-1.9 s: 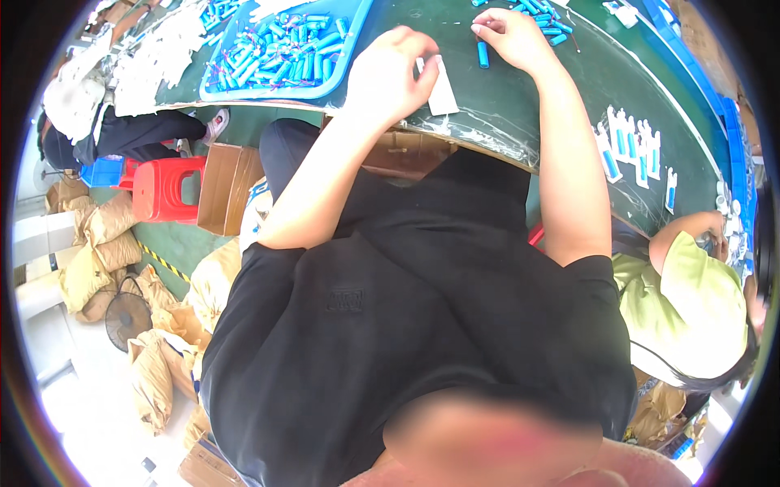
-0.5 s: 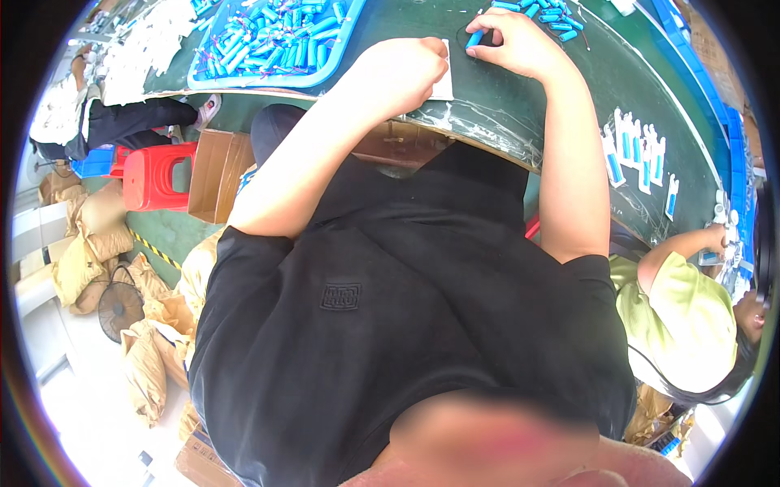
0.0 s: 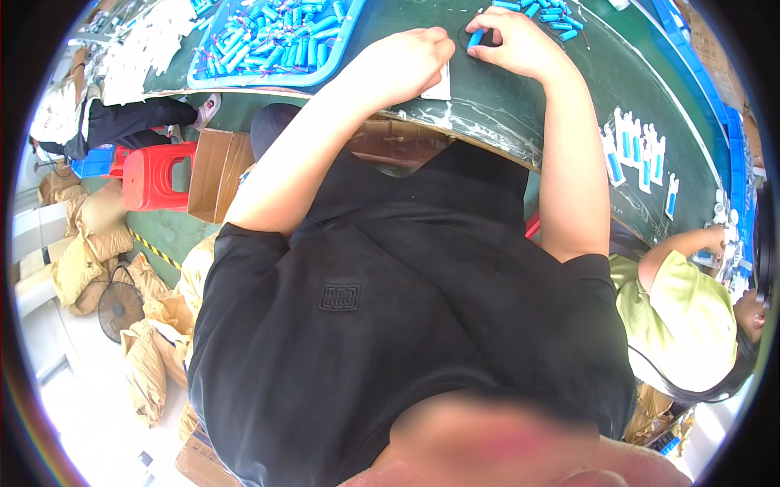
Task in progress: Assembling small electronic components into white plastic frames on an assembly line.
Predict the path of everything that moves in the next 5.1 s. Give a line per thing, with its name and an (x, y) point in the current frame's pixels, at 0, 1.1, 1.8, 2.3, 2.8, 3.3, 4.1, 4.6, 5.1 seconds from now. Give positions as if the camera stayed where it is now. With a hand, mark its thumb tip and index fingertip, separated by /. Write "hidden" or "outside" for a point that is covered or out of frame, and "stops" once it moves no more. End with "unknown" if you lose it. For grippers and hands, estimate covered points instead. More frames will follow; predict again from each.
white plastic frame: (439, 73) (454, 89) (633, 148) hidden hidden hidden hidden hidden hidden
blue battery with wires: (477, 39) (455, 100) (638, 159) hidden hidden hidden hidden hidden hidden
white plastic frame: hidden hidden hidden hidden hidden outside (425, 17) (450, 59) (433, 58)
blue battery with wires: hidden hidden hidden hidden hidden outside (490, 28) (491, 34) (482, 26)
left hand: (432, 63)/(437, 52) (397, 103)/(401, 88) (404, 109)/(407, 98) (395, 109)/(392, 92) (383, 5)/(394, 1) outside (406, 6)/(398, 3) (419, 69)/(434, 56) (418, 73)/(425, 62)
right hand: (479, 54)/(477, 36) (457, 126)/(457, 97) (631, 159)/(637, 144) outside (504, 2)/outside outside (493, 6)/outside (481, 22)/(485, 8) (480, 36)/(478, 18)

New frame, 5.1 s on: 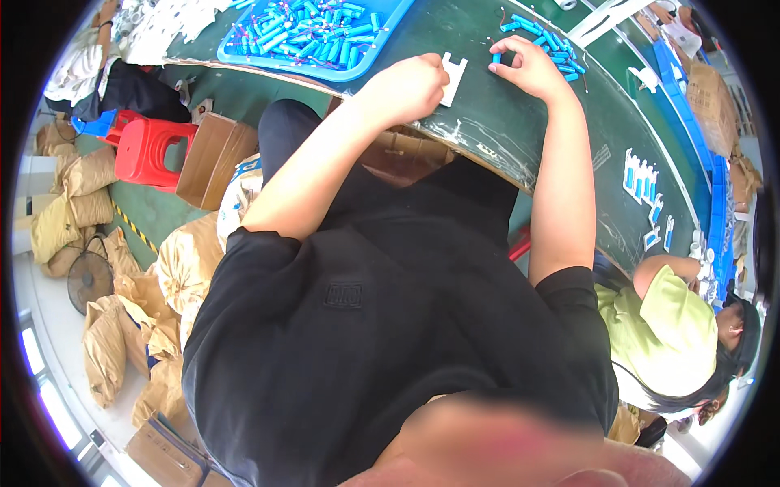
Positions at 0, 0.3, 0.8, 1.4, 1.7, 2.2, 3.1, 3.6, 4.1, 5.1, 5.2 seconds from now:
white plastic frame: (450, 80) (450, 83) (456, 78) (456, 72) (459, 71) (556, 144) hidden hidden hidden hidden hidden
blue battery with wires: (496, 60) (497, 59) (498, 61) (467, 75) (468, 76) (560, 157) hidden hidden hidden hidden hidden
white plastic frame: hidden hidden hidden hidden hidden hidden hidden outside (403, 31) (445, 86) (448, 87)
blue battery with wires: hidden hidden hidden hidden hidden hidden (468, 20) (466, 44) (474, 41) (486, 46) (488, 48)
left hand: (435, 92)/(442, 84) (430, 82)/(434, 81) (450, 67)/(455, 58) (431, 161)/(429, 162) (406, 137)/(408, 128) (408, 118)/(409, 107) (453, 125)/(447, 116) outside (405, 0)/(423, 6) (429, 90)/(432, 86) (434, 87)/(436, 83)
right hand: (493, 68)/(493, 52) (491, 67)/(492, 51) (491, 69)/(492, 53) (474, 89)/(462, 67) (473, 91)/(462, 72) (561, 168)/(564, 150) (477, 23)/(485, 13) (465, 31)/(463, 19) (476, 38)/(469, 23) (482, 53)/(480, 34) (486, 58)/(479, 39)

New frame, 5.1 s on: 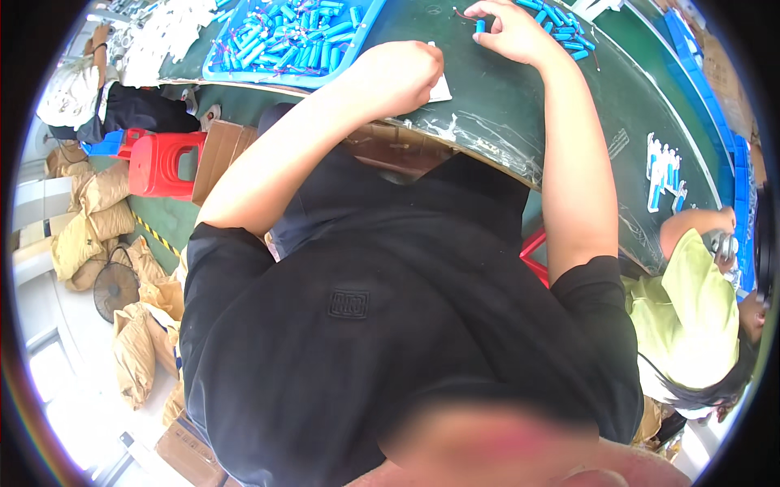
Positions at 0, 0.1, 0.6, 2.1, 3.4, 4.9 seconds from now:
white plastic frame: (438, 75) (441, 77) (437, 78) (433, 68) (526, 118) hidden
blue battery with wires: (480, 27) (483, 29) (482, 30) (471, 30) (531, 130) hidden
left hand: (421, 82)/(424, 77) (426, 78)/(428, 73) (423, 75)/(426, 70) (431, 45)/(427, 37) (408, 114)/(408, 101) outside
right hand: (476, 35)/(472, 15) (481, 40)/(472, 20) (480, 42)/(476, 24) (472, 43)/(469, 28) (527, 154)/(529, 128) (496, 22)/(495, 22)

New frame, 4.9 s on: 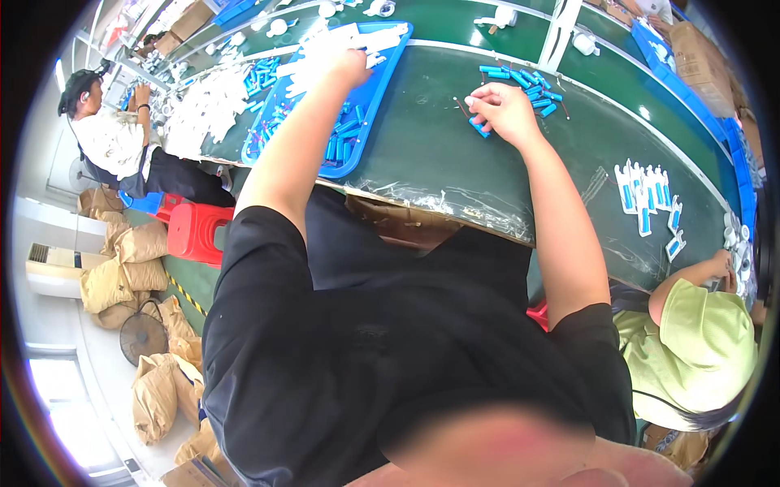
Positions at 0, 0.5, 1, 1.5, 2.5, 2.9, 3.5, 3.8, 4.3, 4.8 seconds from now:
white plastic frame: (369, 58) (406, 92) (431, 158) (432, 158) (426, 151) (427, 151) (541, 86) hidden hidden hidden
blue battery with wires: (479, 127) (476, 131) (475, 126) (475, 123) (453, 127) (436, 153) (547, 87) hidden hidden hidden
blue battery with wires: hidden hidden hidden hidden hidden hidden hidden hidden (524, 85) (497, 102)
small adhesive backing strip: hidden hidden hidden hidden (417, 135) (406, 261) hidden hidden hidden hidden
left hand: (361, 71)/(357, 63) (391, 91)/(379, 74) (425, 161)/(429, 154) (424, 158)/(426, 155) (415, 141)/(415, 134) (400, 254)/(404, 254) (418, 204)/(422, 189) (417, 218)/(414, 204) (404, 237)/(423, 223) (323, 69)/(314, 55)
right hand: (468, 99)/(469, 99) (470, 127)/(469, 113) (479, 129)/(474, 115) (476, 135)/(470, 118) (457, 137)/(451, 123) (442, 163)/(427, 147) (532, 98)/(541, 77) (594, 90)/(605, 87) (525, 88)/(529, 89) (503, 85)/(508, 89)

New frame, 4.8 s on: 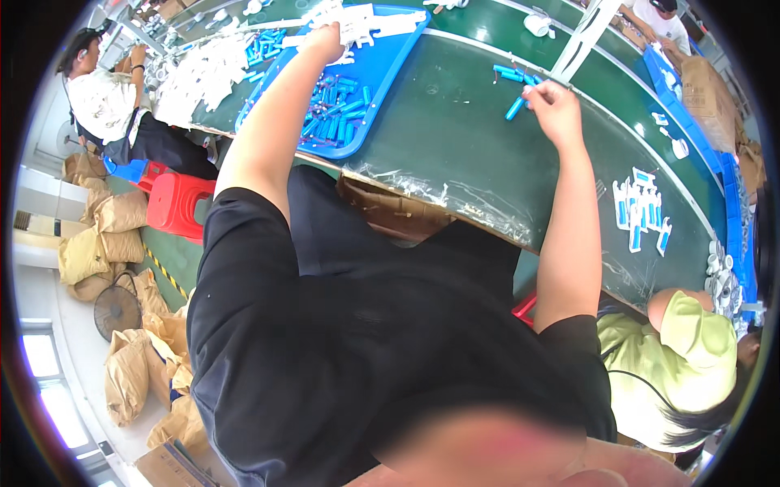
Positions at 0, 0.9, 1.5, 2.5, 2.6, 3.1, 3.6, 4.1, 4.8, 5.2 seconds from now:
white plastic frame: (327, 24) (454, 148) (460, 159) (459, 152) (459, 152) (467, 149) (462, 149) (463, 147) hidden hidden
blue battery with wires: (516, 108) (504, 122) (503, 126) (504, 122) (504, 122) (501, 119) (470, 147) (472, 146) hidden hidden
left hand: (344, 45)/(337, 30) (448, 143)/(451, 121) (441, 156)/(449, 153) (443, 156)/(444, 152) (444, 156)/(447, 151) (455, 141)/(452, 133) (425, 228)/(431, 229) (421, 176)/(421, 162) (426, 186)/(428, 170) (416, 183)/(416, 169)
right hand: (524, 93)/(528, 98) (498, 136)/(494, 105) (499, 138)/(498, 113) (500, 135)/(501, 117) (499, 135)/(500, 117) (499, 133)/(501, 116) (475, 158)/(470, 142) (474, 157)/(468, 143) (581, 113)/(592, 111) (577, 99)/(579, 99)

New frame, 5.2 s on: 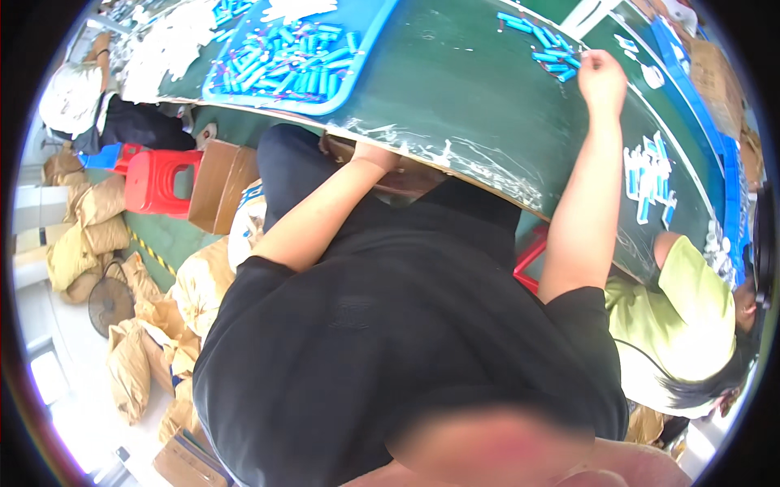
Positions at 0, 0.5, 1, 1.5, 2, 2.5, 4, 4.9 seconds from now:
white plastic frame: hidden hidden outside outside (463, 92) (465, 100) (453, 88) (472, 64)
blue battery with wires: (570, 61) (560, 52) (473, 67) (480, 72) (498, 59) (495, 59) (487, 67) (478, 74)
left hand: (403, 136)/(402, 120) (385, 153)/(393, 135) (329, 7)/(329, 4) outside (452, 81)/(452, 73) (451, 96)/(456, 92) (451, 68)/(449, 61) (387, 129)/(383, 115)
right hand: (584, 52)/(586, 53) (585, 34)/(578, 30) (505, 53)/(508, 40) (479, 80)/(480, 56) (491, 64)/(497, 49) (490, 67)/(496, 51) (488, 79)/(482, 62) (481, 88)/(480, 64)

